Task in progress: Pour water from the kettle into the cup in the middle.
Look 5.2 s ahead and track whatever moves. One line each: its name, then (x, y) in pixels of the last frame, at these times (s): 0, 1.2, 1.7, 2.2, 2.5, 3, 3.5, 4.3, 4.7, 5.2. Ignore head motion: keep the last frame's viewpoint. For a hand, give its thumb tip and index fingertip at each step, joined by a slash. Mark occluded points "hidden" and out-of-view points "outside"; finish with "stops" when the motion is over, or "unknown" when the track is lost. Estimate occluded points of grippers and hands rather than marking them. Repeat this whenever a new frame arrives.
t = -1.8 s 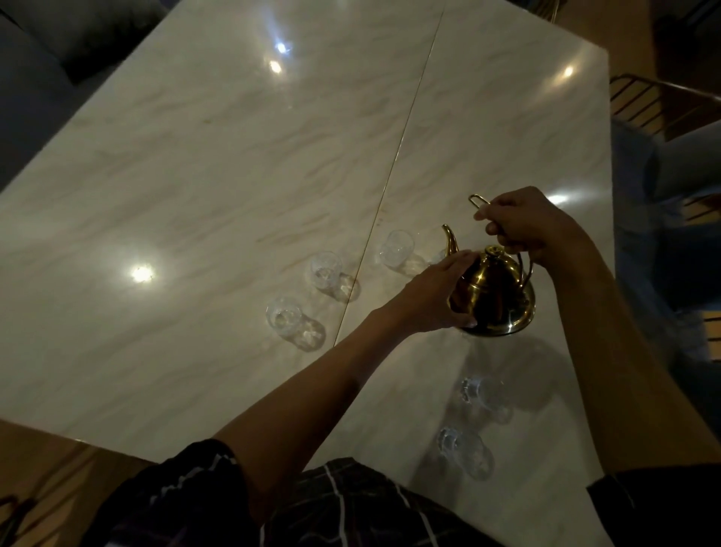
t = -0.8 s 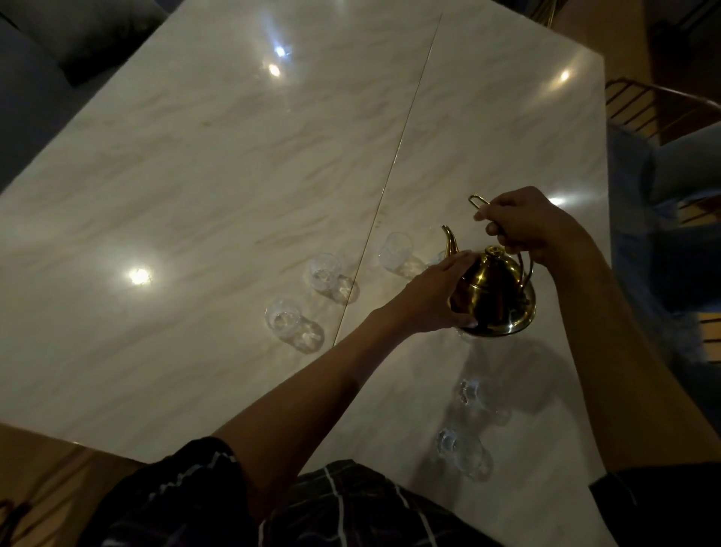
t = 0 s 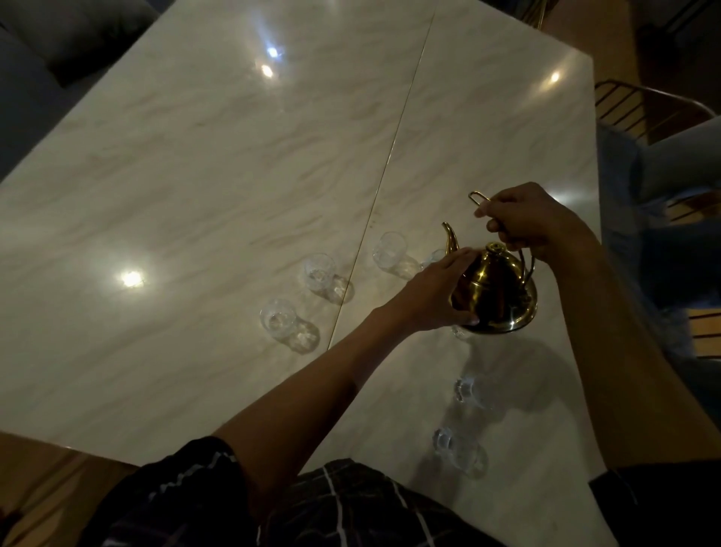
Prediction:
gold metal kettle: (496, 285) (481, 285) (487, 284) (482, 285) (476, 286) (442, 310) (396, 327) (407, 319) (412, 315) (417, 311)
left hand: (473, 321)/(472, 252) (463, 320)/(459, 253) (465, 321)/(463, 253) (463, 321)/(462, 253) (454, 321)/(455, 255) (419, 341)/(421, 277) (382, 361)/(371, 293) (394, 357)/(379, 286) (399, 354)/(382, 282) (404, 352)/(387, 277)
right hand: (483, 206)/(474, 215) (468, 209)/(461, 216) (472, 207)/(466, 216) (473, 211)/(466, 216) (473, 215)/(466, 220) (432, 245)/(426, 250) (367, 258)/(365, 266) (368, 244)/(365, 253) (369, 240)/(366, 247) (373, 238)/(369, 243)

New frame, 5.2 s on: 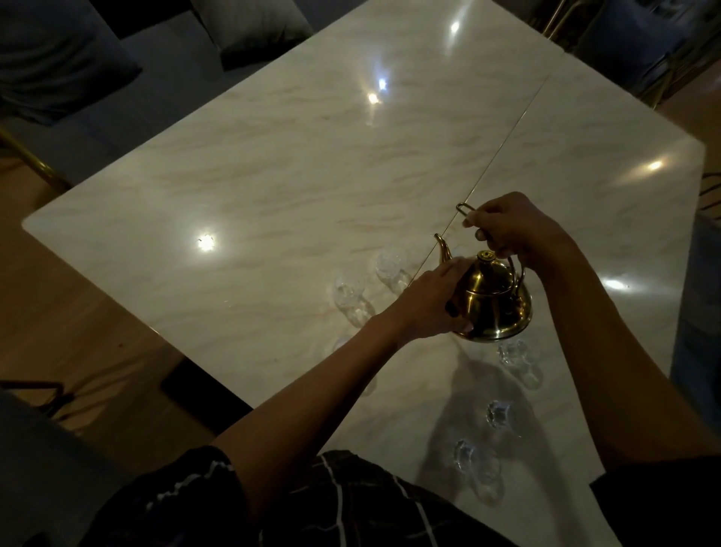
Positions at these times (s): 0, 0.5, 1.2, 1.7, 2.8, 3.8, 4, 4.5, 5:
gold metal kettle: (491, 293) (495, 292) (494, 294) (492, 294) (491, 294) (495, 292) (495, 291) (485, 293) (458, 319)
left hand: (468, 327)/(470, 260) (472, 326)/(472, 258) (471, 329)/(470, 260) (469, 327)/(468, 259) (468, 329)/(469, 259) (472, 327)/(471, 256) (471, 326)/(470, 258) (463, 326)/(462, 260) (436, 343)/(438, 282)
right hand: (472, 217)/(465, 224) (475, 214)/(469, 224) (472, 215)/(466, 225) (471, 215)/(464, 225) (469, 217)/(463, 225) (473, 214)/(466, 223) (474, 213)/(467, 222) (469, 218)/(463, 227) (444, 254)/(440, 261)

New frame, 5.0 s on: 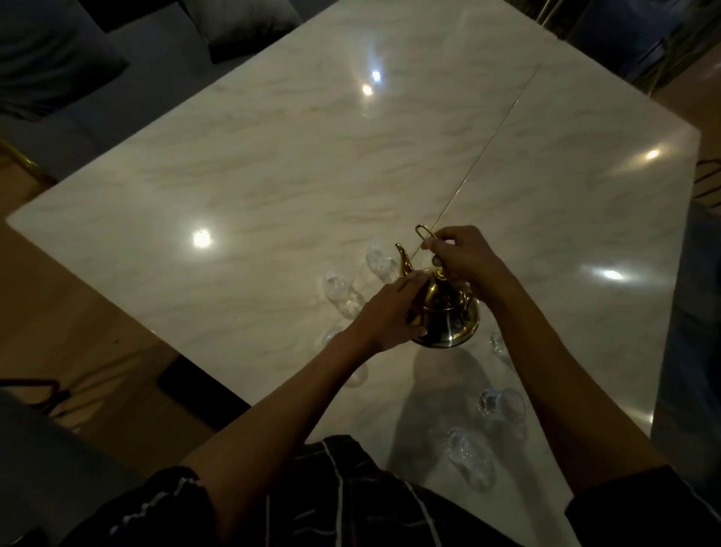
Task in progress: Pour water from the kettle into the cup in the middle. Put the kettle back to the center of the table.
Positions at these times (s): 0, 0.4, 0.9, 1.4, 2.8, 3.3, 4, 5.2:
gold metal kettle: (444, 307) (434, 323) (437, 321) (442, 318) (439, 311) stops
left hand: (423, 332)/(424, 271) (421, 353)/(405, 291) (432, 357)/(403, 289) (435, 355)/(403, 286) (436, 349)/(405, 277) stops
right hand: (428, 242)/(424, 249) (402, 258)/(397, 265) (392, 256)/(388, 262) (392, 248)/(389, 254) (392, 239)/(390, 245) stops

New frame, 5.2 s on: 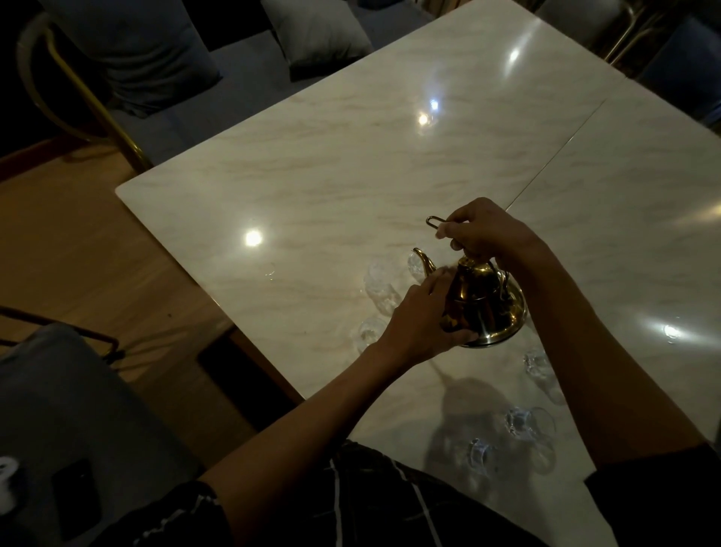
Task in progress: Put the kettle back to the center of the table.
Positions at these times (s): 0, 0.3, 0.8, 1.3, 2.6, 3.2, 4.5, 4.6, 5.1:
gold metal kettle: (481, 300) (481, 301) (482, 301) (478, 302) (475, 364) (476, 400) (488, 406) (489, 405) (493, 404)
left hand: (475, 335)/(452, 266) (475, 337)/(451, 268) (476, 337)/(452, 268) (471, 337)/(448, 269) (459, 391)/(450, 326) (465, 427)/(443, 359) (480, 437)/(454, 360) stops
right hand: (445, 230)/(441, 236) (444, 231)/(440, 236) (445, 230)/(441, 237) (440, 232)/(437, 238) (455, 295)/(446, 302) (437, 329)/(432, 335) (438, 326)/(436, 331) stops

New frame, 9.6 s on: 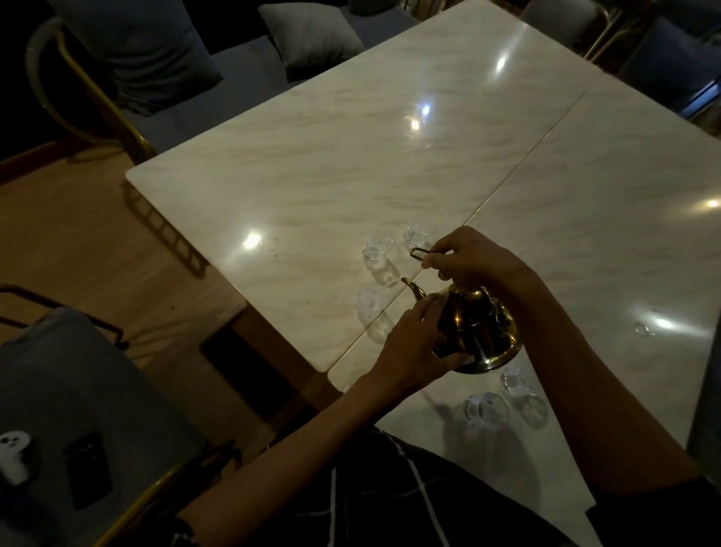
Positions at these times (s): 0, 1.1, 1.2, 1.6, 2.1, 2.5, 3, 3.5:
gold metal kettle: (477, 326) (448, 335) (448, 332) (446, 338) (453, 359) (454, 334) (467, 294) (466, 292)
left hand: (472, 356)/(446, 294) (438, 361)/(425, 299) (441, 360)/(427, 296) (456, 340)/(446, 302) (455, 362)/(450, 331) (448, 339)/(456, 314) (455, 307)/(467, 282) (449, 308)/(467, 283)
right hand: (427, 258)/(426, 263) (419, 268)/(416, 274) (427, 265)/(421, 273) (453, 286)/(446, 289) (471, 327)/(459, 331) (477, 310)/(463, 315) (492, 273)/(477, 281) (489, 272)/(478, 277)

